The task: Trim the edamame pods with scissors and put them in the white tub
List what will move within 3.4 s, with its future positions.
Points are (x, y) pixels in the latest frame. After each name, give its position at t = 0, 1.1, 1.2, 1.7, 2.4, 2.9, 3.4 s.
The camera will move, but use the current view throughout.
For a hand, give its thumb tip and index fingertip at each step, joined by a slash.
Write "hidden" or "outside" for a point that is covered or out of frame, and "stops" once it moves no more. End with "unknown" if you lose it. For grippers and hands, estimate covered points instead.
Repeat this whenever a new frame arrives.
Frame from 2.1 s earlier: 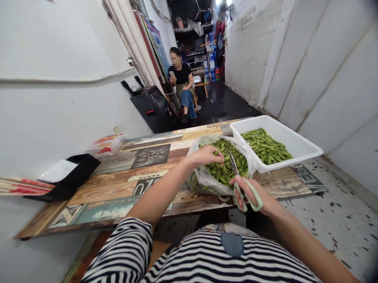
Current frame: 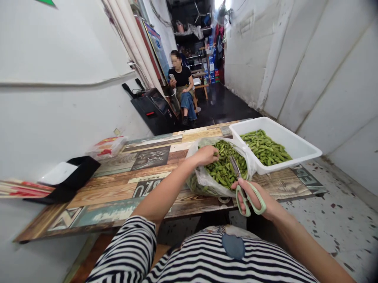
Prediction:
green edamame pod: (216, 155) (222, 159) (222, 159) (223, 161) (221, 156) (225, 158) (224, 159)
left hand: (218, 160)/(218, 160) (224, 163)/(220, 164) (224, 163)/(220, 165) (226, 166)/(221, 165) (226, 153)/(219, 155) (229, 160)/(225, 157) (231, 163)/(226, 159)

